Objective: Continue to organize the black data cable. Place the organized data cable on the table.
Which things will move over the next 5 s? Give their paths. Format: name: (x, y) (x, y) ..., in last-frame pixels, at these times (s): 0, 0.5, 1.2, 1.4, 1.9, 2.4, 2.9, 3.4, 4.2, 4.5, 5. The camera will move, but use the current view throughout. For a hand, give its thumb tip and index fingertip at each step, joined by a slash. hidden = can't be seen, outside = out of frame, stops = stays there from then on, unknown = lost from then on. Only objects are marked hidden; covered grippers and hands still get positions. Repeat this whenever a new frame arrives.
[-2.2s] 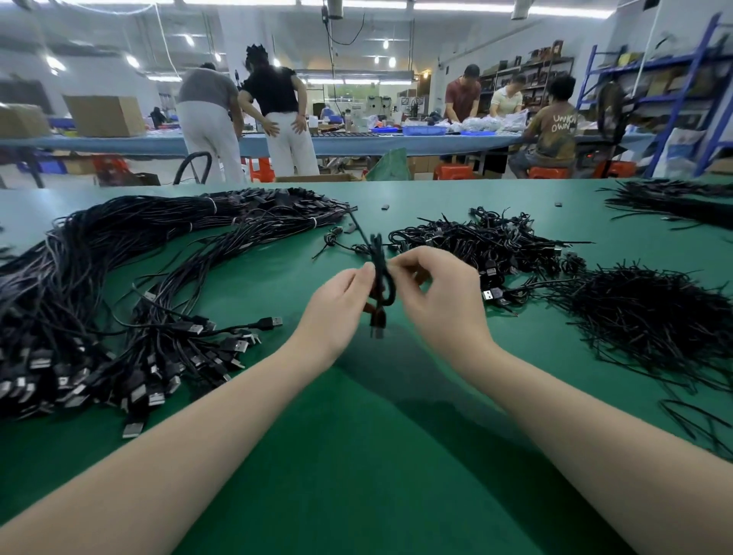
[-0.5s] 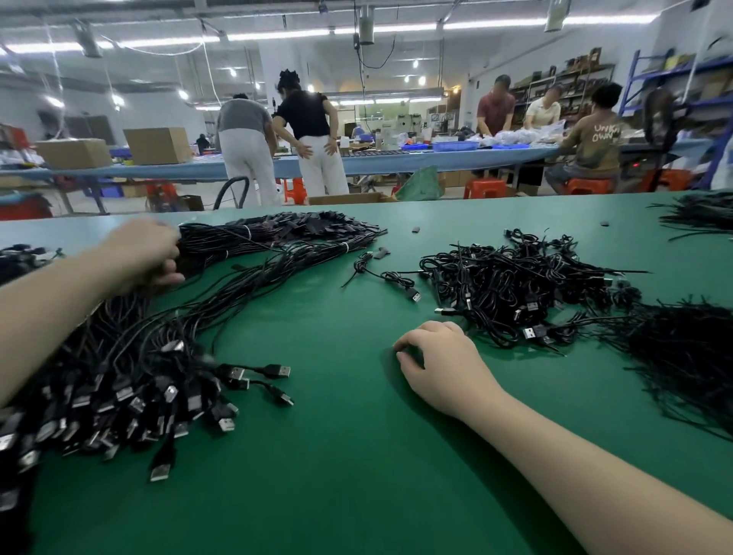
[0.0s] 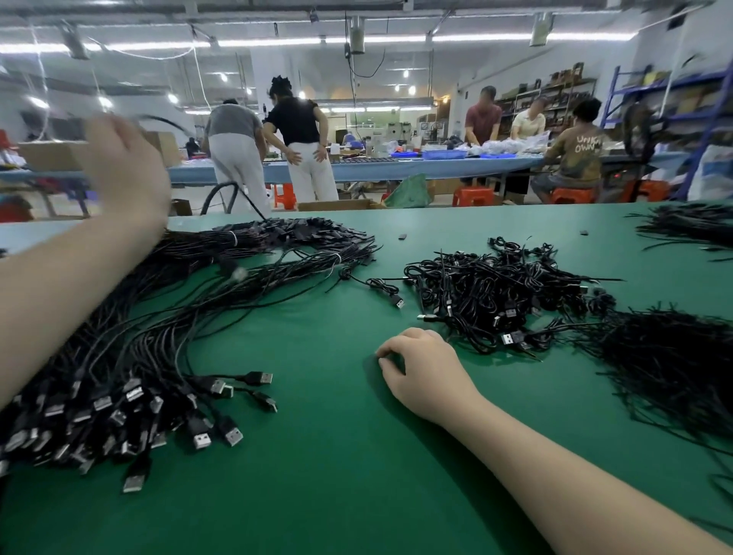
black USB data cable: hidden (226, 192) (437, 262) (401, 265) (355, 320) (343, 337) (375, 277) (356, 296) (363, 285) (363, 281) (376, 310)
right hand: (382, 354)/(375, 351) (380, 350)/(381, 310) (481, 231)/(489, 260) (427, 267)/(419, 298) (370, 328)/(362, 359) (356, 351)/(349, 380) (395, 266)/(392, 305) (403, 285)/(416, 322) (379, 285)/(367, 317) (374, 331)/(366, 365) (386, 312)/(383, 324)

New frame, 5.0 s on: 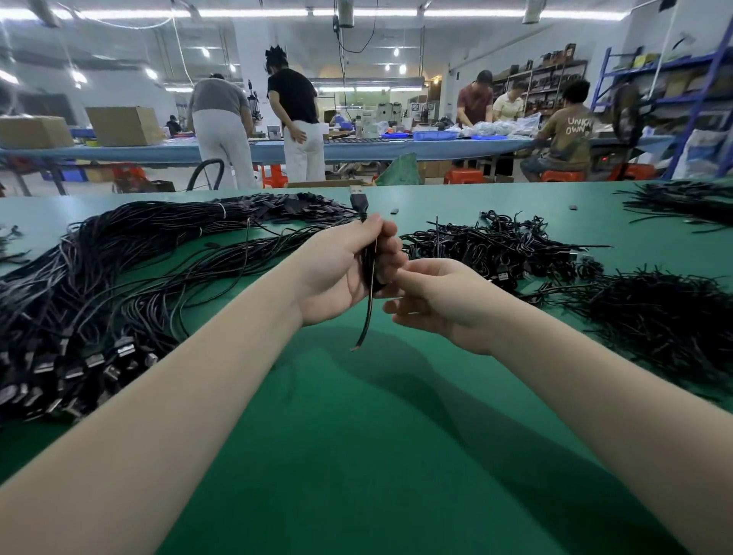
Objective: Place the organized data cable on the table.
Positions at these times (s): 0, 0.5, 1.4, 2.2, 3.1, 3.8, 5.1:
black USB data cable: (370, 266) (378, 264) (404, 307) (406, 311) (385, 285) (376, 279) (387, 302)
left hand: (382, 214)/(396, 229) (371, 221)/(391, 236) (395, 310)/(406, 279) (392, 311)/(375, 324) (376, 294)/(359, 323) (375, 293)/(357, 318) (392, 305)/(369, 316)
right hand: (381, 269)/(377, 280) (389, 255)/(379, 278) (403, 308)/(426, 318) (433, 313)/(439, 283) (633, 315)/(657, 305) (661, 293)/(676, 297) (382, 307)/(391, 298)

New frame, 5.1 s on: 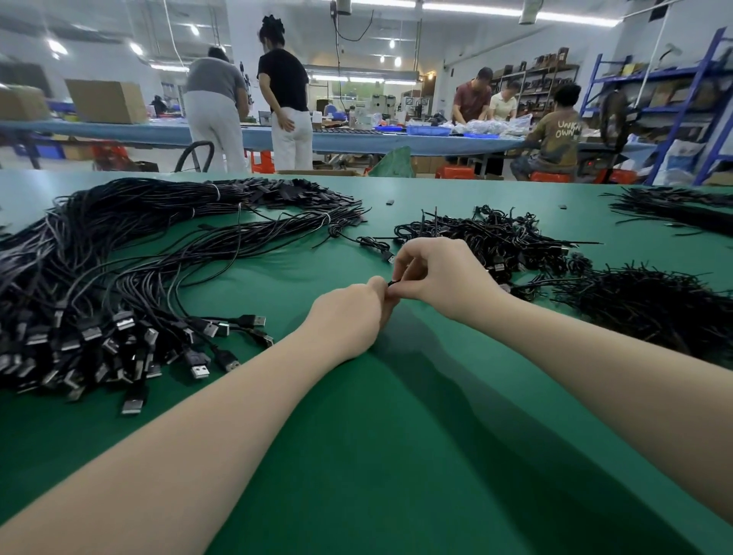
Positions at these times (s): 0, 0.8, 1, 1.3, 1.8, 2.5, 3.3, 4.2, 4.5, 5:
black USB data cable: (389, 286) (402, 295) (431, 310) (428, 266) (379, 248) (378, 249) (383, 251) (391, 258) (379, 271) (396, 277)
black twist tie: (393, 283) (402, 290) (419, 289) (404, 278) (382, 262) (381, 268) (383, 269) (398, 264) (385, 269) (405, 272)
left hand: (394, 290)/(371, 300) (399, 295)/(380, 299) (421, 306)/(406, 297) (420, 274)/(410, 283) (377, 260)/(379, 277) (373, 259)/(373, 279) (375, 260)/(384, 266) (381, 258)/(407, 253) (367, 261)/(391, 254) (394, 287)/(402, 261)
right hand: (385, 290)/(395, 281) (394, 275)/(395, 275) (411, 281)/(421, 280) (427, 270)/(419, 264) (384, 265)/(388, 264) (378, 269)/(386, 277) (381, 272)/(382, 278) (406, 270)/(406, 273) (393, 272)/(391, 274) (412, 271)/(409, 269)

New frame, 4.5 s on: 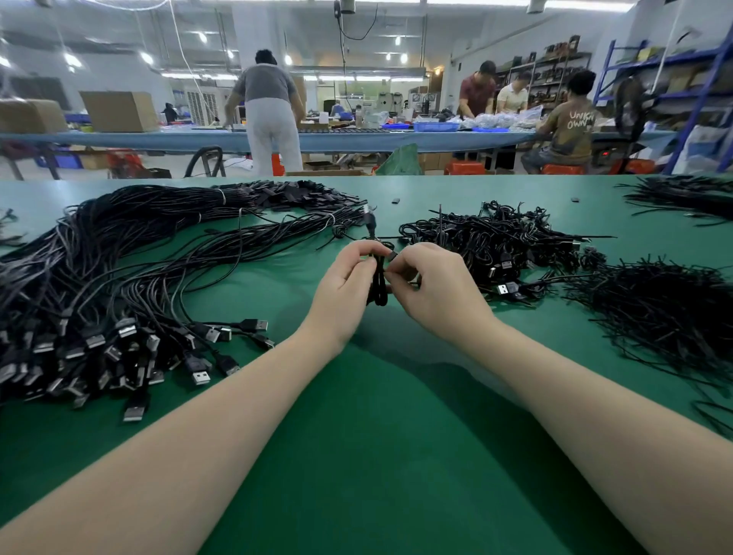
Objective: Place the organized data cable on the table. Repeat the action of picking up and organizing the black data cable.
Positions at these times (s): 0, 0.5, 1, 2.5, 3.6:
black USB data cable: (379, 272) (397, 278) (379, 279) (387, 269) hidden
black twist tie: (385, 270) (406, 273) (386, 275) (395, 268) hidden
left hand: (366, 262)/(390, 255) (394, 288)/(402, 261) (374, 259)/(361, 255) (393, 269)/(390, 268) (344, 234)/(355, 225)
right hand: (393, 273)/(391, 275) (413, 271)/(409, 269) (399, 276)/(400, 279) (407, 270)/(406, 268) (488, 281)/(513, 225)

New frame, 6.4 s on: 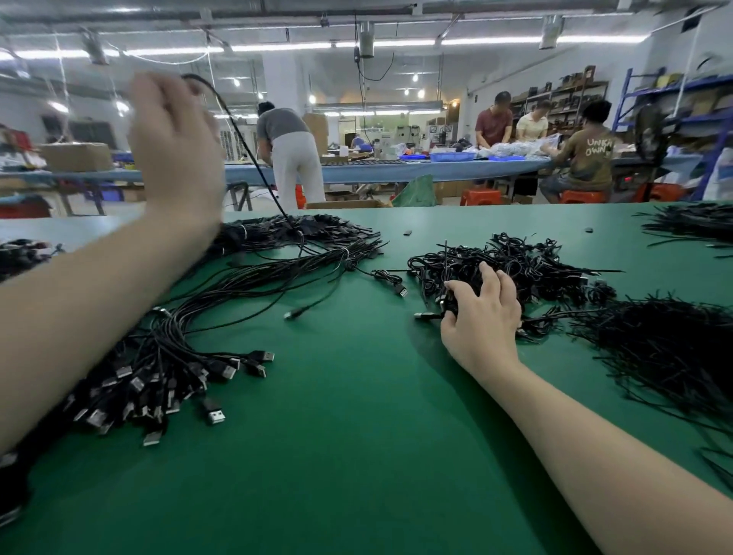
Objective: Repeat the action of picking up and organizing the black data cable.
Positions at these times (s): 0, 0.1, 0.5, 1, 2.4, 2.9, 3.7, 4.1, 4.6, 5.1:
black USB data cable: hidden (305, 116) (292, 146) (401, 260) (375, 271) (342, 233) (375, 268) (355, 231) (378, 270) (384, 278)
right hand: (453, 310)/(451, 283) (451, 310)/(450, 281) (449, 313)/(446, 284) (372, 269)/(374, 268) (396, 245)/(410, 276) (379, 276)/(391, 306) (402, 227)/(400, 260) (370, 279)/(364, 307) (391, 264)/(385, 277) (387, 258)/(375, 283)

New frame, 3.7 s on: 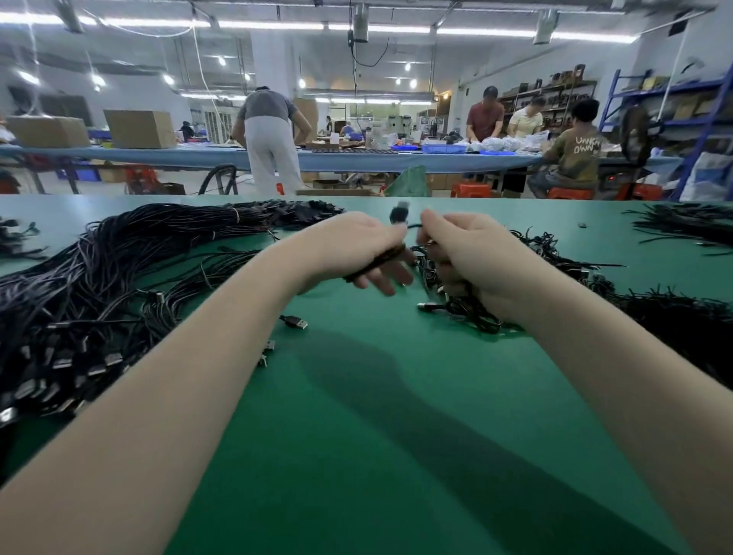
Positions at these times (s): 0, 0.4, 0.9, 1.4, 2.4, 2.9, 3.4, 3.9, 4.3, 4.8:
black USB data cable: (387, 253) (368, 212) (389, 255) (395, 263) (413, 275) (415, 313) (411, 289) (406, 284) (403, 280) (395, 280)
left hand: (405, 224)/(409, 267) (361, 154)/(390, 167) (387, 210)/(405, 231) (401, 213)/(416, 233) (409, 257)/(424, 281) (397, 331)/(390, 313) (402, 296)/(388, 317) (399, 295)/(389, 322) (394, 289)/(391, 318) (393, 289)/(387, 315)
right hand: (416, 210)/(414, 244) (380, 264)/(375, 293) (402, 249)/(395, 263) (399, 243)/(386, 269) (429, 291)/(430, 289) (420, 313)/(425, 323) (569, 239)/(535, 201) (652, 323)/(684, 325) (718, 316)/(704, 322) (608, 259)/(623, 273)

